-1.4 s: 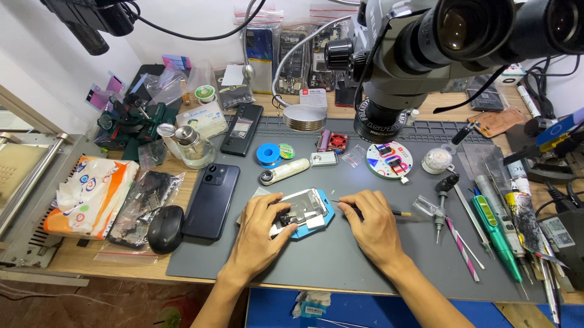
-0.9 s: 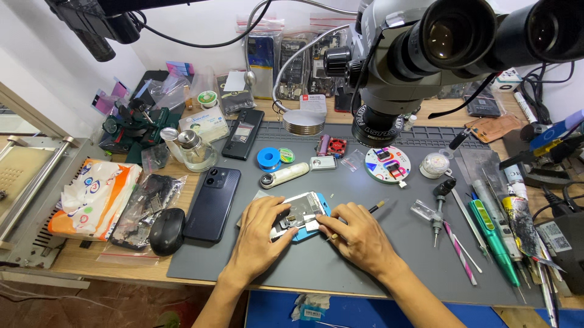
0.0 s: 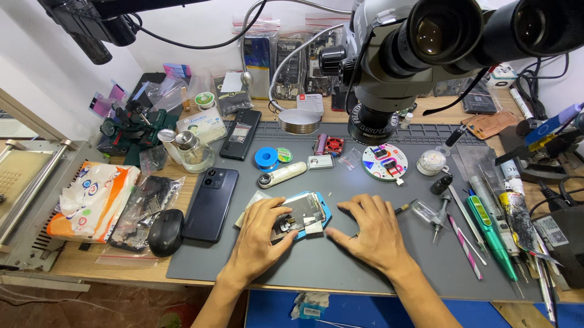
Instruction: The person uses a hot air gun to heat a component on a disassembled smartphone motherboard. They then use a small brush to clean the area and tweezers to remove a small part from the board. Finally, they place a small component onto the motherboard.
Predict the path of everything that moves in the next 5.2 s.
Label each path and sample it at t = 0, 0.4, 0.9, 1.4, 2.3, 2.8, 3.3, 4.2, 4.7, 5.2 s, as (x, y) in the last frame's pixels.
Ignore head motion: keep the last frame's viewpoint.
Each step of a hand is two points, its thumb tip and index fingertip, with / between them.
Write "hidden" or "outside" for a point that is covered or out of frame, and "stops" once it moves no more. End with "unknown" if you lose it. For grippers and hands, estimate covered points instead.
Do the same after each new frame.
tiny phone component: (329, 194) (329, 194) hidden hidden (322, 172) (324, 173) (327, 172) (326, 172) (327, 176) (301, 159)
left hand: (294, 232)/(289, 210) (292, 228)/(286, 206) (281, 220)/(280, 204) (310, 164)/(314, 155) (318, 167)/(320, 171) (322, 174)/(320, 173) (325, 174)/(325, 174) (321, 169)/(327, 172) (326, 174)/(328, 173) (298, 162)/(303, 158)
right hand: (328, 233)/(341, 206) (346, 200)/(341, 195) (331, 195)/(335, 195) (328, 196)/(328, 194) (328, 180)/(329, 171) (329, 175)/(328, 173) (330, 177)/(329, 176) (333, 174)/(331, 175) (334, 176)/(330, 178) (353, 184)/(355, 183)

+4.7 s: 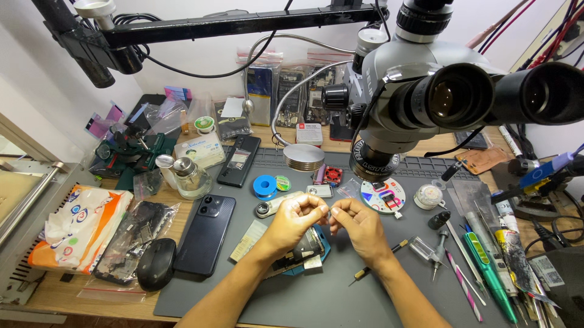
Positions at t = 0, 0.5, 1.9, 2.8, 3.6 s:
tiny phone component: (328, 209) (303, 191) hidden hidden hidden
left hand: (328, 207)/(330, 206) (300, 194)/(305, 190) (301, 271)/(285, 244) (296, 239)/(295, 236) (291, 238)/(295, 236)
right hand: (335, 208)/(330, 210) (354, 218)/(356, 216) (315, 255)/(332, 246) (319, 259)/(327, 248) (309, 246)/(313, 237)

